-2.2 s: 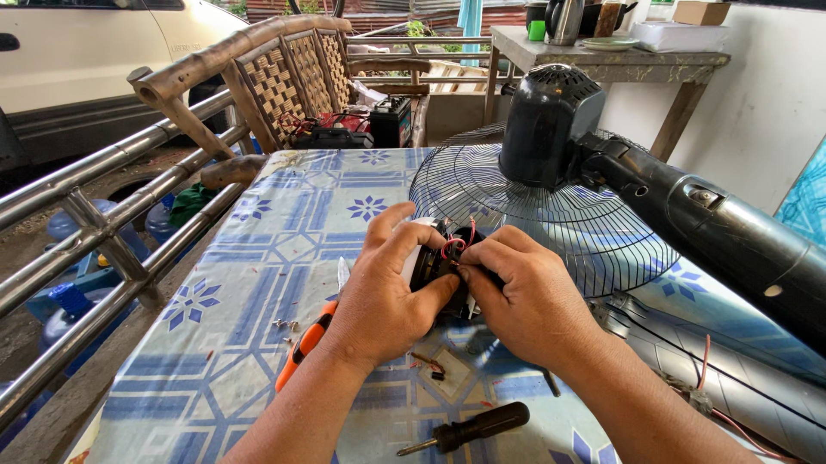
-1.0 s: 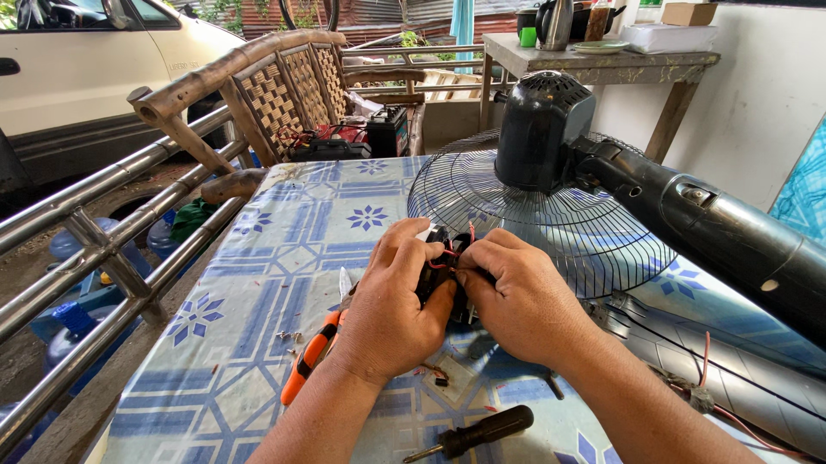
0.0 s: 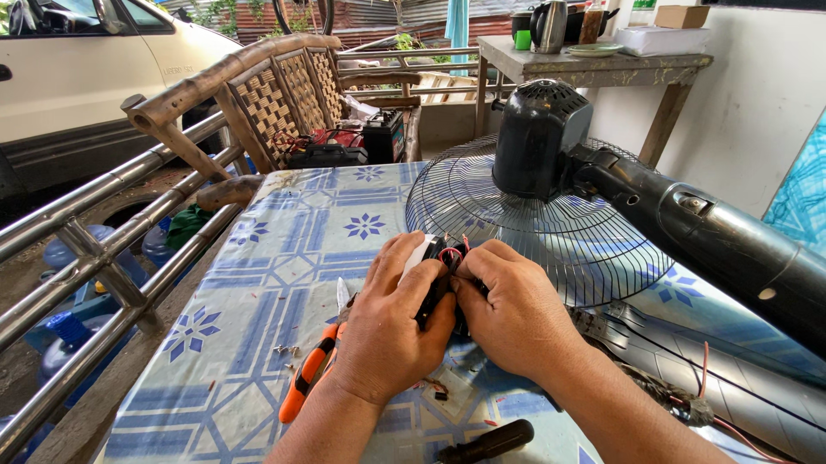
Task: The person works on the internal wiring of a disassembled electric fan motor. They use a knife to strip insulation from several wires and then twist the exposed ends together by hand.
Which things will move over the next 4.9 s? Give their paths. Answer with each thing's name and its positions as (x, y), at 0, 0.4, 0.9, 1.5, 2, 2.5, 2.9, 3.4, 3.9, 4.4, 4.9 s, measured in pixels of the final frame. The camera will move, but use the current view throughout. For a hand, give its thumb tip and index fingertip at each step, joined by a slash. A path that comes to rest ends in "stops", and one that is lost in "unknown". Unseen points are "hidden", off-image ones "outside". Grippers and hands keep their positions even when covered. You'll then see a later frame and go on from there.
black motor assembly with white dome and wires: (441, 281) (440, 282) (440, 283) (434, 280) (428, 279) (431, 285) (431, 288) (432, 289) (443, 288) (449, 288) (459, 290)
left hand: (446, 298)/(438, 265) (443, 303)/(440, 264) (444, 303)/(437, 262) (440, 296)/(437, 267) (438, 297)/(435, 263) (436, 296)/(429, 256) (436, 300)/(430, 257) (436, 295)/(432, 248) (435, 294)/(437, 255) (441, 288)/(446, 274) (437, 279)/(440, 267)
right hand: (458, 284)/(458, 278) (456, 285)/(457, 282) (460, 290)/(458, 287) (454, 285)/(452, 274) (448, 284)/(457, 287) (445, 285)/(456, 288) (452, 289)/(455, 284) (452, 299)/(466, 298) (477, 273)/(481, 278) (459, 304)/(463, 270) (567, 198)/(556, 202)

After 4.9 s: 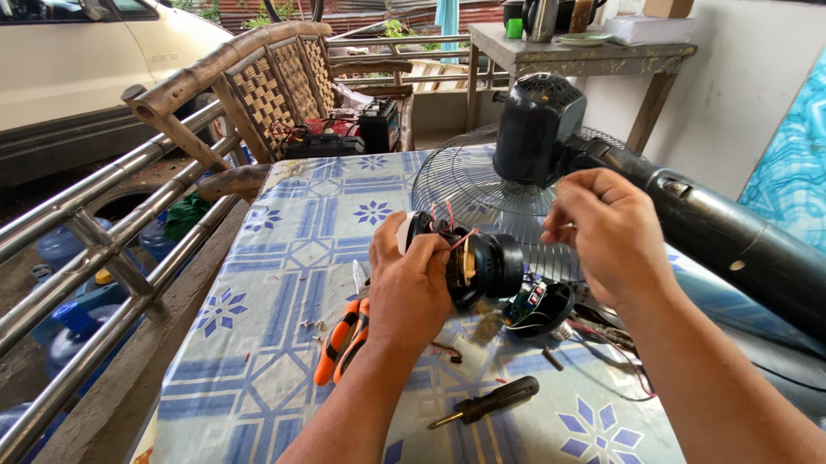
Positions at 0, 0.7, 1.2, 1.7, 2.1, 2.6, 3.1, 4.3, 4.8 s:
black motor assembly with white dome and wires: (462, 262) (463, 262) (458, 264) (444, 257) (446, 267) (449, 272) (461, 278) (460, 283) (471, 287)
knife with wooden handle: (360, 281) (360, 281) (360, 281) (360, 281) (360, 281) (360, 281) (382, 289) (391, 202) (493, 227)
orange and black pliers: (347, 334) (347, 334) (347, 334) (347, 334) (347, 334) (347, 334) (349, 345) hidden (366, 307)
left hand: (442, 253)/(444, 242) (446, 256)/(444, 249) (447, 259)/(449, 251) (445, 257)/(446, 242) (434, 248)/(416, 226) (366, 266)/(351, 270) (375, 313)/(359, 282) (381, 223)/(365, 215) (462, 256)/(456, 227)
right hand: (556, 178)/(546, 182) (505, 235)/(497, 206) (478, 243)/(484, 258) (455, 247)/(444, 249) (465, 245)/(450, 238) (466, 237)/(459, 232) (482, 219)/(475, 219) (481, 225)/(469, 227) (478, 226)/(464, 226)

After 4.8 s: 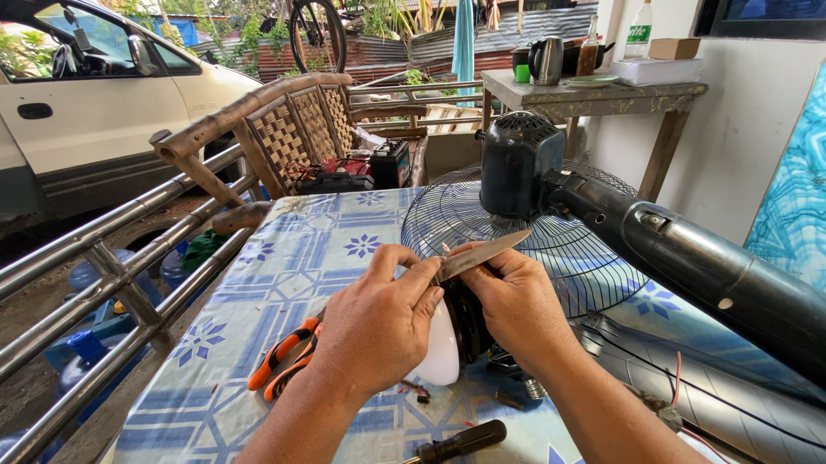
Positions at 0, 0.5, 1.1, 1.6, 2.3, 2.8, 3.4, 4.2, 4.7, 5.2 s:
black motor assembly with white dome and wires: (453, 327) (440, 326) (437, 325) (445, 331) (448, 332) (451, 332) (453, 333) (454, 335) (436, 327) (446, 337)
knife with wooden handle: (449, 267) (438, 220) (413, 215) (460, 261) (451, 262) (457, 263) (459, 265) (456, 268) (425, 245) (458, 269)
left hand: (438, 295)/(434, 265) (440, 257)/(431, 258) (431, 241)/(428, 253) (442, 275)/(434, 268) (448, 272)/(440, 266) (454, 274)/(444, 271) (455, 275)/(449, 268) (454, 272)/(445, 273) (419, 246)/(414, 247) (445, 277)/(440, 273)
right hand: (460, 264)/(447, 263) (457, 261)/(443, 265) (445, 276)/(439, 270) (459, 265)/(449, 264) (463, 260)/(446, 261) (463, 260)/(452, 261) (462, 265)/(451, 266) (464, 261)/(455, 256) (456, 270)/(448, 273) (465, 261)/(453, 256)

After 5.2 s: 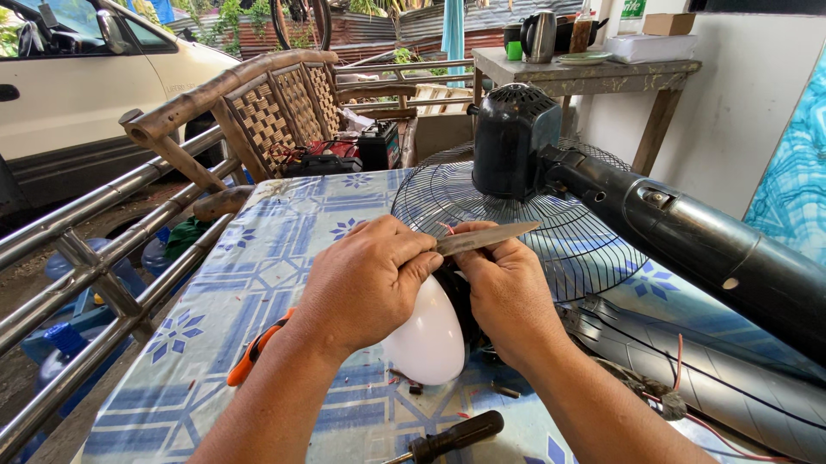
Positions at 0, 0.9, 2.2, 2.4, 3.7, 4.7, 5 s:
knife with wooden handle: (447, 245) (451, 243) (417, 202) (405, 200) (440, 247) (425, 229) (432, 222)
left hand: (435, 261)/(429, 257) (442, 253)/(433, 260) (429, 228)/(422, 243) (421, 225)/(422, 240) (433, 261)/(424, 260) (421, 242)/(410, 244) (424, 237)/(415, 241)
right hand: (456, 244)/(443, 239) (460, 245)/(442, 246) (439, 252)/(434, 255) (440, 248)/(427, 247) (451, 252)/(441, 244) stops

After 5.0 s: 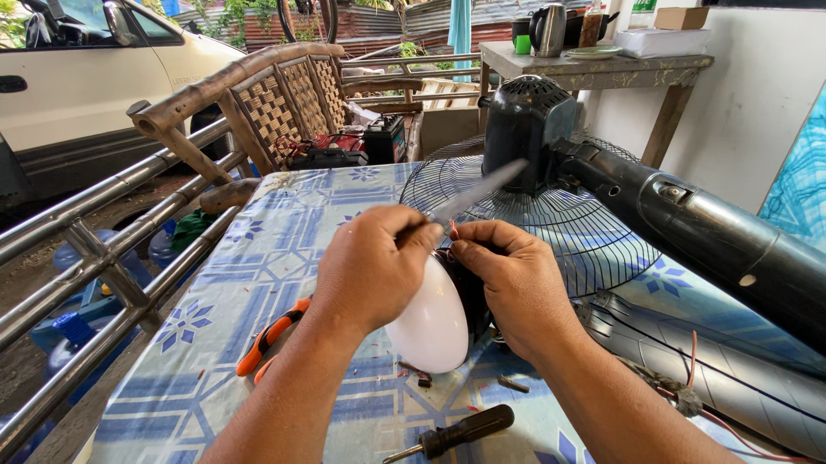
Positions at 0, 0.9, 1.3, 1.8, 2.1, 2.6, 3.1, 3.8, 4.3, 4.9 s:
knife with wooden handle: (441, 215) (424, 196) (432, 196) (434, 195) (440, 195) (429, 194) (452, 219) (456, 239) (448, 238) (457, 239)
left hand: (434, 231)/(424, 235) (441, 222)/(439, 239) (441, 224)/(442, 244) (439, 222)/(435, 241) (442, 221)/(432, 240) (438, 220)/(433, 241) (447, 248)/(437, 226) (439, 265)/(433, 252) (433, 262)/(426, 251) (439, 265)/(431, 258)
right hand: (458, 243)/(447, 238) (451, 247)/(446, 233) (454, 240)/(447, 238) (463, 233)/(455, 245) (471, 227)/(458, 234) (461, 244)/(447, 244) (462, 241)/(455, 240) (467, 242)/(456, 237) stops

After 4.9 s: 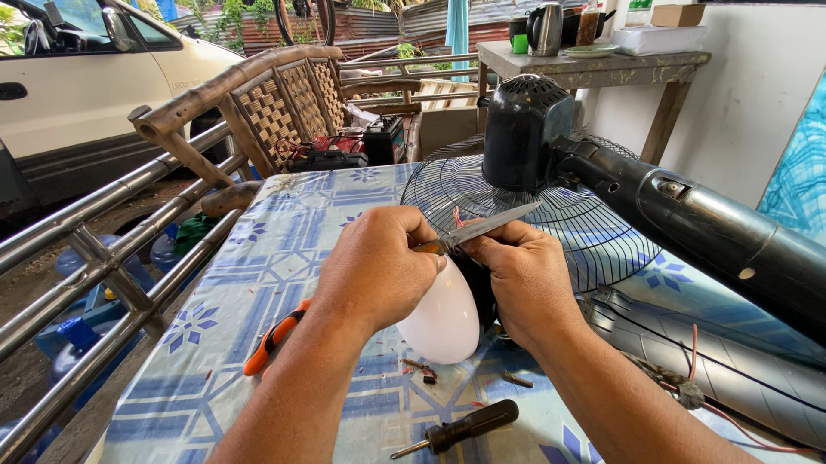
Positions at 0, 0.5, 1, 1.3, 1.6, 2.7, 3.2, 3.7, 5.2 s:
knife with wooden handle: (458, 236) (460, 235) (463, 233) (462, 235) (461, 235) (451, 183) (455, 200) (454, 194) (478, 206)
left hand: (441, 261)/(433, 255) (443, 261)/(432, 252) (442, 257)/(434, 253) (446, 258)/(436, 252) (443, 262)/(433, 257) (454, 212)/(454, 214) (458, 223)/(450, 229) (457, 215)/(450, 232) (467, 229)/(460, 231)
right hand: (470, 235)/(459, 233) (473, 235)/(460, 232) (473, 235)/(462, 229) (474, 237)/(463, 232) (473, 238)/(460, 234) (468, 237)/(457, 231) (471, 232)/(465, 228) (470, 233)/(462, 227) (496, 217)/(483, 226)

